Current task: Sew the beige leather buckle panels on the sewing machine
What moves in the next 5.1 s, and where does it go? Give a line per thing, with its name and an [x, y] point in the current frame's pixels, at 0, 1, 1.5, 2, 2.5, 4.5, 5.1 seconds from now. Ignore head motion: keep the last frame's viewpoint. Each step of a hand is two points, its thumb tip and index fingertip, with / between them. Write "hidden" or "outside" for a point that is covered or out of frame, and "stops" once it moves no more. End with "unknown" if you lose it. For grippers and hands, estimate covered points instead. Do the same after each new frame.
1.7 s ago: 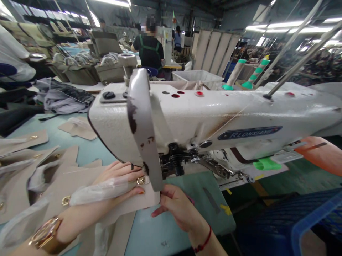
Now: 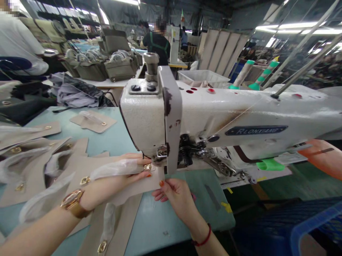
beige leather buckle panel with wrapped handle: [113, 181] [116, 178] [114, 173] [96, 189] [129, 176] [119, 199] [120, 195]
right hand: [160, 180]/[156, 193] [162, 177]/[156, 195] [160, 170]/[156, 182] [161, 164]/[156, 178] [159, 165]/[156, 180] [160, 185]/[158, 204] [165, 175]/[160, 184]

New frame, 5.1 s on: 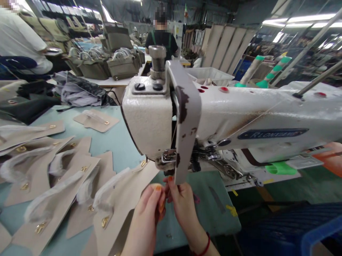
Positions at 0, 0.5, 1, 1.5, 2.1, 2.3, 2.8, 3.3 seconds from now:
beige leather buckle panel with wrapped handle: [123, 199] [125, 196] [136, 216] [151, 218] [158, 222] [160, 223] [156, 221] [156, 210]
right hand: [169, 177]/[163, 186] [154, 171]/[148, 182] [159, 175]/[165, 188] [164, 176]/[171, 190] [167, 202]/[170, 216] [168, 202]/[171, 217] [168, 201]/[172, 216] [167, 187]/[170, 201]

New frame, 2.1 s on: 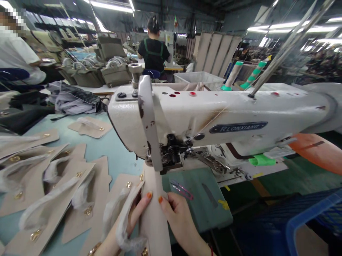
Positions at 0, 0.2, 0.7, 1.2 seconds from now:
beige leather buckle panel with wrapped handle: [151, 217] [153, 217] [149, 215] [150, 206]
left hand: [151, 191]/[152, 182] [155, 188]/[159, 181] [154, 190]/[154, 185] [150, 178]/[153, 180]
right hand: [160, 197]/[163, 211] [160, 197]/[164, 211] [161, 197]/[165, 210] [159, 183]/[163, 197]

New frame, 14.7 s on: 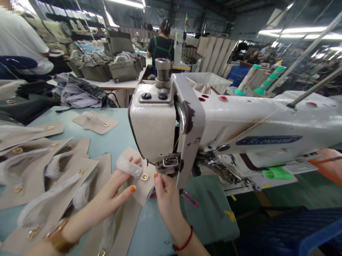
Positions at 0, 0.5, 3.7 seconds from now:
beige leather buckle panel with wrapped handle: [135, 176] [126, 175] [118, 179]
right hand: [157, 174]/[157, 191] [158, 176]/[156, 190] [162, 184]/[155, 197]

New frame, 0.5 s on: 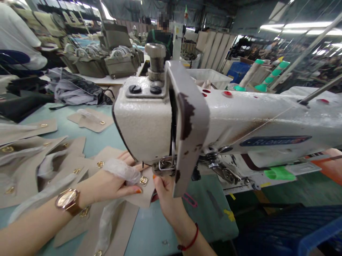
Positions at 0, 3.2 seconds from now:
beige leather buckle panel with wrapped handle: [122, 176] [113, 181]
right hand: [155, 176]/[154, 191] [160, 185]/[152, 199]

